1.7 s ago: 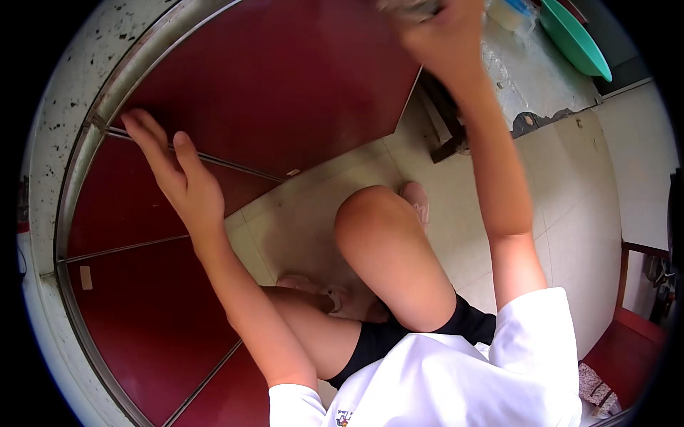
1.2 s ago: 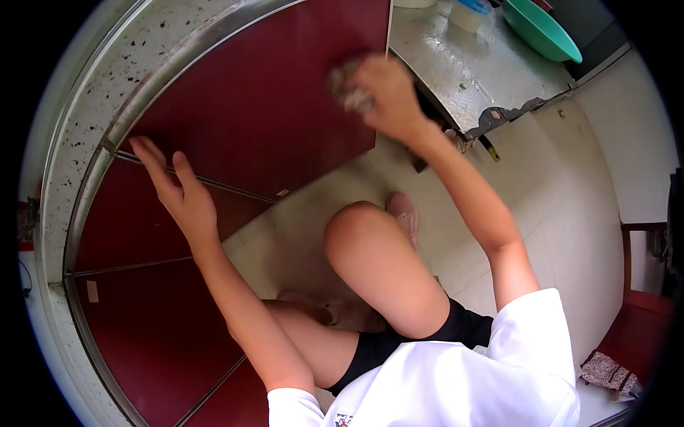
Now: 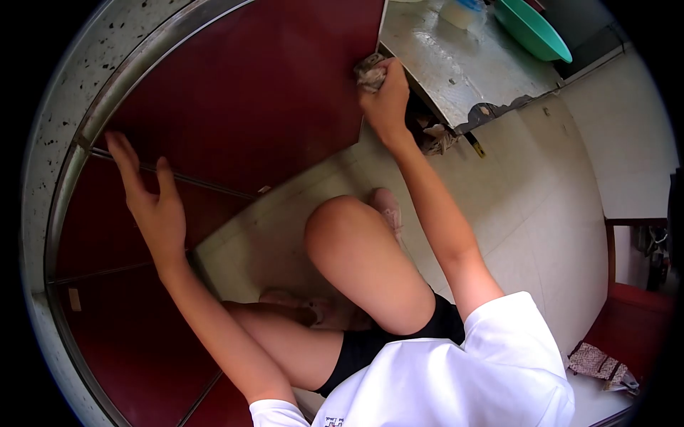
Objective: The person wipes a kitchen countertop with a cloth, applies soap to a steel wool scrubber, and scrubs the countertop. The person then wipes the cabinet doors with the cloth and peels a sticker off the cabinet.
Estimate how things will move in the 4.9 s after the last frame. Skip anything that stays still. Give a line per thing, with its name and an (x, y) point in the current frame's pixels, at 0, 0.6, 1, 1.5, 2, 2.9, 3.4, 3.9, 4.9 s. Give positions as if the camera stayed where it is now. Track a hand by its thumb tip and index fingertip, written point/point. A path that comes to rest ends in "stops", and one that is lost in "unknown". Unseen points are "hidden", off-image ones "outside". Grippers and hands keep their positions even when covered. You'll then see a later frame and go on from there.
dirty beige cleaning cloth: (371, 73) (344, 100) (378, 107) (271, 143) (241, 157) (258, 163) (308, 150) (254, 185) (309, 160)
left hand: (158, 156)/(112, 129) (164, 158)/(113, 137) (163, 159)/(120, 136) (109, 191)/(107, 148) (129, 175)/(114, 142) (143, 165)/(114, 140) (153, 169)/(116, 142) (155, 168)/(115, 136) (155, 161)/(121, 137)
right hand: (363, 77)/(376, 67) (346, 106)/(348, 87) (375, 92)/(376, 89) (272, 126)/(270, 130) (250, 139)/(242, 144) (270, 149)/(256, 153) (312, 132)/(302, 137) (254, 175)/(249, 176) (317, 143)/(306, 150)

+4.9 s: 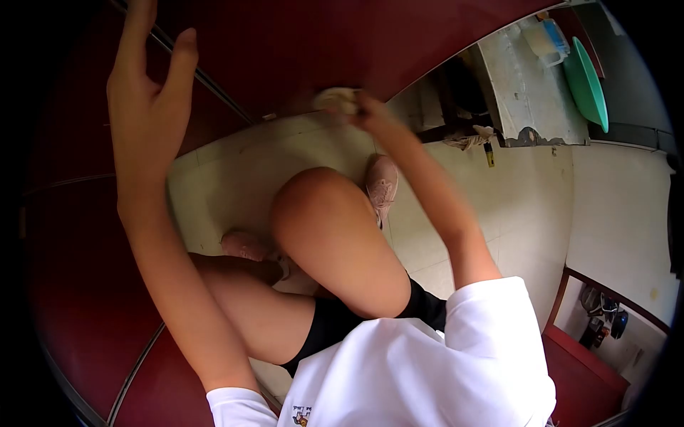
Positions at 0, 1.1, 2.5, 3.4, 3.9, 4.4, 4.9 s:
dirty beige cleaning cloth: (336, 101) (368, 103) (345, 114) (313, 113) (292, 114) (276, 120) (260, 129)
left hand: (195, 14)/outside (214, 19)/outside (211, 15)/outside (194, 18)/outside (203, 25)/outside (189, 33)/outside (190, 33)/outside
right hand: (353, 87)/(337, 90) (382, 97)/(374, 97) (351, 104)/(341, 104) (320, 102)/(305, 101) (299, 110)/(286, 108) (282, 114)/(269, 113) (263, 117)/(249, 121)

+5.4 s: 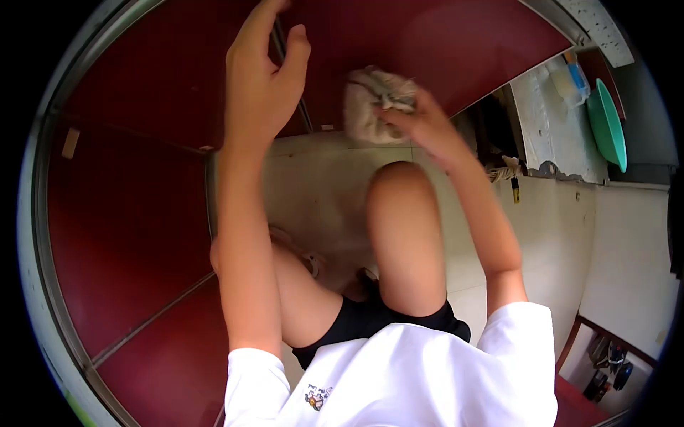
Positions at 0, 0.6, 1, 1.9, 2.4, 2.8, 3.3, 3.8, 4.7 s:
dirty beige cleaning cloth: (376, 105) (407, 173) (393, 190) (379, 184) (376, 186) (374, 184) (373, 180) stops
left hand: (296, 35)/outside (328, 146)/(331, 148) (328, 128)/(332, 128) (324, 128)/(330, 129) (327, 127)/(330, 127) (325, 127)/(328, 128) (325, 129)/(328, 134) (326, 132)/(327, 136) (328, 136)/(327, 139)
right hand: (378, 110)/(370, 85) (429, 182)/(405, 162) (418, 195)/(398, 179) (403, 190)/(380, 173) (400, 191)/(379, 175) (401, 194)/(375, 171) (400, 188)/(374, 167) (397, 183)/(375, 168) (403, 180)/(377, 163)

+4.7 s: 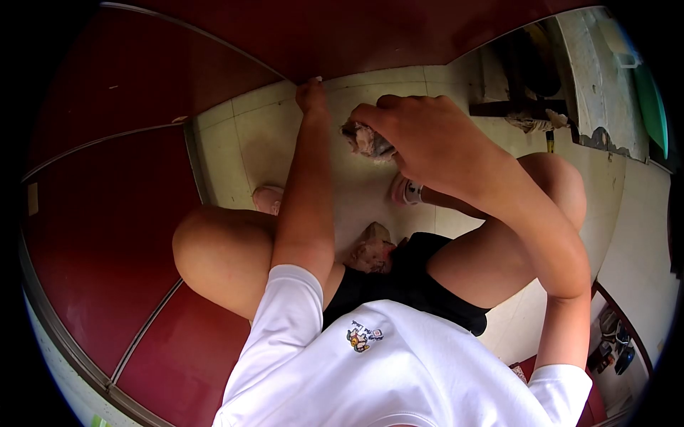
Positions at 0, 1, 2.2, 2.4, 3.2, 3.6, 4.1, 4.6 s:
dirty beige cleaning cloth: (368, 140) (366, 141) (369, 116) (366, 119) (367, 71) (401, 98) (398, 124) (420, 157)
small white sticker: (317, 78) (314, 76) (321, 92) (317, 95) (262, 149) (291, 184) (290, 166) (282, 165)
left hand: (316, 76)/(315, 80) (315, 78)/(317, 77) (320, 94)/(324, 105) (324, 125)/(325, 133) (257, 144)/(287, 145) (287, 206)/(325, 173) (308, 197)/(311, 124) (284, 192)/(285, 112)
right hand: (408, 144)/(366, 119) (403, 142)/(369, 126) (410, 124)/(366, 96) (405, 133)/(365, 102) (410, 77)/(354, 21) (444, 117)/(382, 64) (423, 137)/(378, 81) (450, 170)/(390, 61)

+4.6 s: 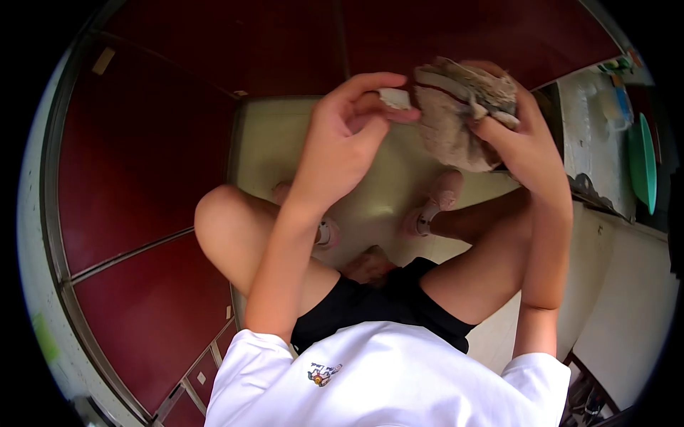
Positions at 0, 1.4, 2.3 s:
dirty beige cleaning cloth: (462, 112) (410, 159) (388, 167)
small white sticker: (394, 98) (363, 77) (351, 76)
left hand: (387, 114)/(403, 77) (342, 86)/(367, 61) (347, 110)/(346, 61)
right hand: (475, 117)/(456, 71) (422, 178)/(400, 132) (407, 142)/(409, 96)

